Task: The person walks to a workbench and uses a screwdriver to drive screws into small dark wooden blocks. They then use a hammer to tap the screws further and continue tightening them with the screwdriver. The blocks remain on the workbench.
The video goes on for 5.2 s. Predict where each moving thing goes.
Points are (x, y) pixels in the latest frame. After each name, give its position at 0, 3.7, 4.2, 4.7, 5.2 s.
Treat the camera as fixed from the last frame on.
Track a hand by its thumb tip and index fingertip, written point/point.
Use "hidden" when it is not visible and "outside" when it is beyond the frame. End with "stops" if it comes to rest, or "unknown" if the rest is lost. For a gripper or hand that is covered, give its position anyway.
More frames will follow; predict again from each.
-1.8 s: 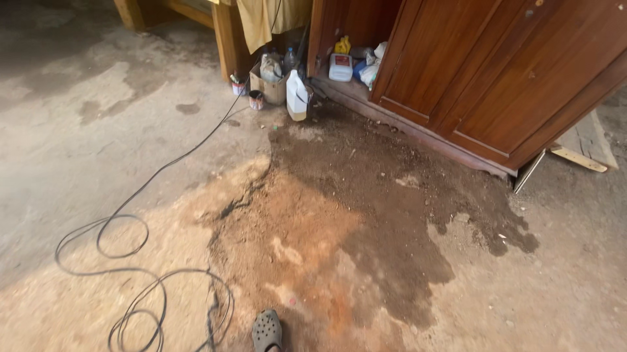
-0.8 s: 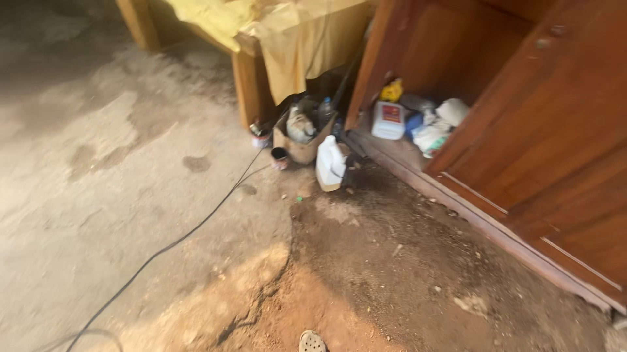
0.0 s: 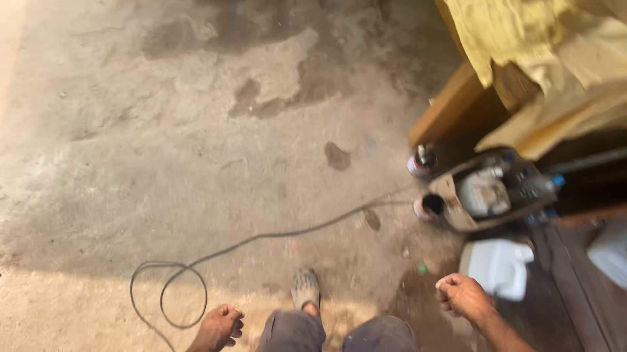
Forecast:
left hand: (240, 302)/(240, 309) outside outside outside outside

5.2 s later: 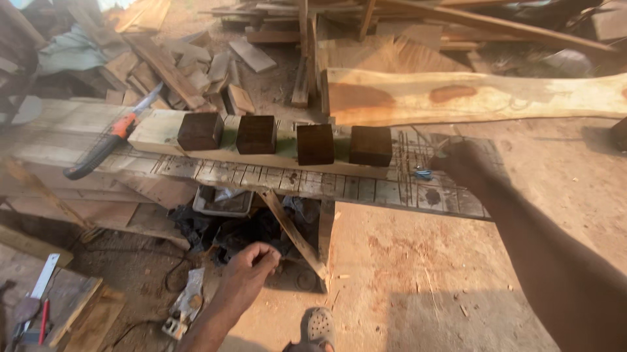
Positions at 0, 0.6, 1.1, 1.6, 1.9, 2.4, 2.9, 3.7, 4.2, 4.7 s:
pale green screwdriver: (436, 150) (418, 155) (477, 168) (489, 205) (478, 205) (477, 209) (479, 216) (480, 221) (484, 219) (473, 205)
metal screw: hidden hidden hidden (467, 218) (455, 220) (454, 222) (456, 227) (456, 233) (460, 229) (447, 208)
left hand: (277, 254)/(276, 261) (302, 209)/(299, 213) (373, 171)/(361, 130) (373, 172)/(376, 126) (377, 174)/(383, 127) (373, 172)/(384, 127) (360, 169)/(377, 124) (381, 140)/(374, 126) (375, 128)/(365, 130) (382, 142)/(378, 118)
right hand: (428, 167)/(438, 171) (417, 163)/(429, 168) (470, 183)/(469, 188) (483, 222)/(477, 223) (471, 220)/(467, 224) (470, 222)/(465, 228) (473, 229)/(469, 236) (473, 232)/(468, 238) (476, 231)/(469, 238) (456, 217)/(453, 215)

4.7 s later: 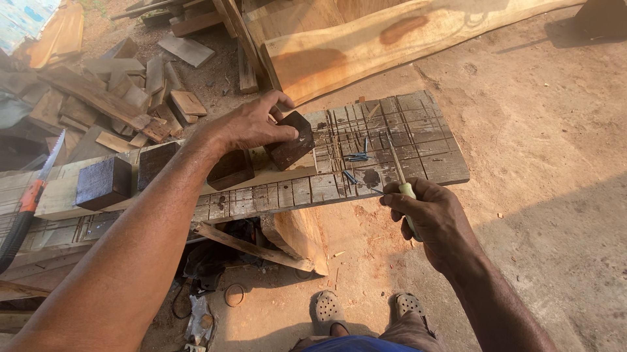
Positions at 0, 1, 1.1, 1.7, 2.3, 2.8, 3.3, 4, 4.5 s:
pale green screwdriver: (404, 183) (331, 130) (330, 132) (323, 127) (325, 134) (332, 142) (339, 171) stops
dark wooden block: (289, 140) (290, 139) (290, 139) (289, 138) (290, 145) (295, 150) (296, 152) (296, 149) (292, 138)
metal screw: (378, 193) (308, 137) (308, 139) (300, 135) (303, 137) (307, 139) (310, 142) (307, 141) (303, 140)
left hand: (295, 137)/(289, 107) (291, 140)/(294, 106) (292, 141)/(295, 106) (292, 144)/(297, 106) (297, 139)/(300, 129) (293, 141)/(297, 140) (298, 141)/(302, 137) (301, 142)/(304, 136) (294, 144)/(280, 113)
right hand: (388, 201)/(388, 198) (317, 145)/(316, 144) (316, 146)/(315, 144) (307, 139)/(308, 139) (307, 139)/(311, 148) (324, 147)/(326, 155) (341, 182)/(344, 171) stops

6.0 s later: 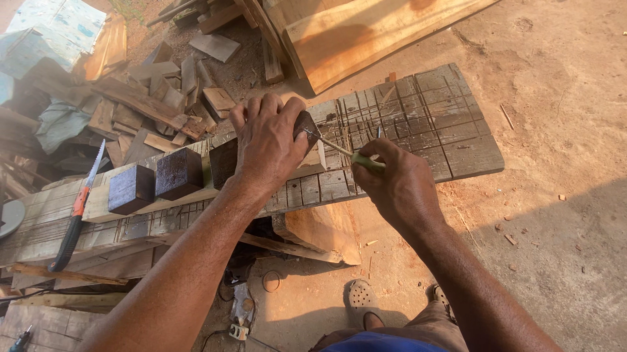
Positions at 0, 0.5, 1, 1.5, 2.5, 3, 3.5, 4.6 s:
pale green screwdriver: (353, 155) (352, 151) (350, 151) (330, 139) (330, 144) (329, 147) (333, 148) (345, 140)
dark wooden block: (303, 135) (303, 132) (302, 133) (282, 132) (288, 133) (290, 134) (297, 135) (286, 131)
metal screw: (311, 133) (308, 132) (308, 133) (289, 123) (294, 125) (295, 126) (300, 130) hidden
left hand: (303, 136)/(301, 111) (307, 136)/(300, 113) (303, 137)/(298, 109) (279, 124)/(280, 101) (289, 126)/(284, 102) (290, 131)/(286, 109) (299, 135)/(298, 127) (284, 121)/(283, 117)
right hand: (358, 166)/(364, 158) (357, 160)/(359, 155) (356, 160)/(359, 155) (339, 146)/(340, 147) (333, 153)/(338, 156) (332, 156)/(338, 158) (335, 160)/(342, 159) (341, 153)/(351, 154)

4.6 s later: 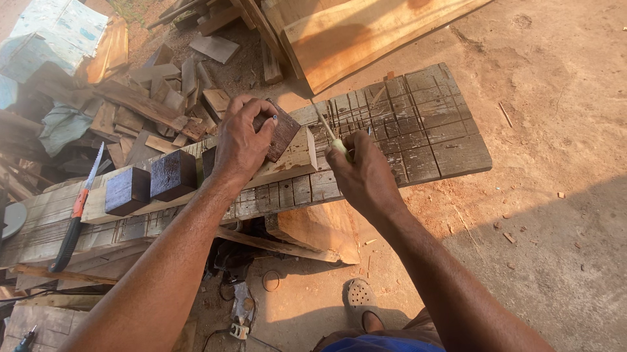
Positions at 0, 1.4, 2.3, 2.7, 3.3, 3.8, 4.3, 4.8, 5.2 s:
pale green screwdriver: (335, 141) (322, 128) (336, 75) (347, 72) (353, 76) stops
metal screw: hidden hidden (265, 113) (271, 116) (275, 118) stops
left hand: (275, 122)/(273, 118) (285, 114)/(285, 115) (266, 115)/(261, 112) (273, 117)/(267, 113) (277, 120)/(271, 117) (281, 122)/(274, 118) (279, 124)/(273, 119) (281, 126)/(275, 123) (282, 127)/(276, 123)
right hand: (330, 154)/(341, 154) (314, 146)/(329, 154) (331, 80)/(346, 93) (341, 77)/(352, 88) (348, 81)/(360, 92) (348, 82)/(360, 95) stops

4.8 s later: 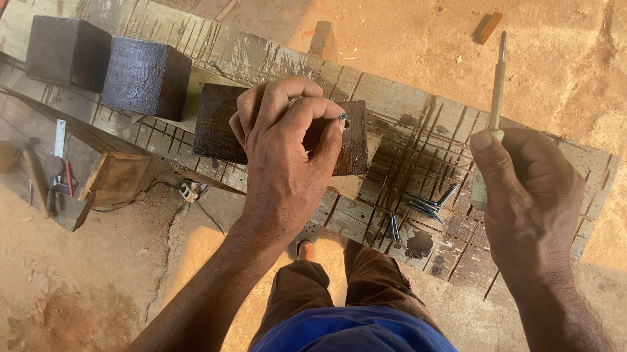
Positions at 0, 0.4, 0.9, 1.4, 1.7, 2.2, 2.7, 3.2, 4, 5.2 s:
pale green screwdriver: (494, 127) (496, 126) (495, 125) (543, 57) (501, 34) (444, 34) (420, 39) (406, 35) (402, 40) (399, 39)
left hand: (345, 128)/(339, 120) (345, 130)/(339, 122) (346, 131)/(343, 123) (346, 121)/(342, 114) (345, 117)/(341, 112) (344, 116)/(342, 115) (345, 117)/(341, 115) (327, 110)/(334, 109) (346, 113)/(345, 111) (345, 111)/(345, 108)
right hand: (483, 135)/(481, 154) (484, 138)/(483, 153) (486, 136)/(480, 151) (549, 61)/(555, 35) (502, 43)/(503, 4) (448, 52)/(452, 12) (410, 54)/(412, 26) (399, 60)/(403, 29) (397, 70)/(397, 31) (391, 72)/(407, 48)

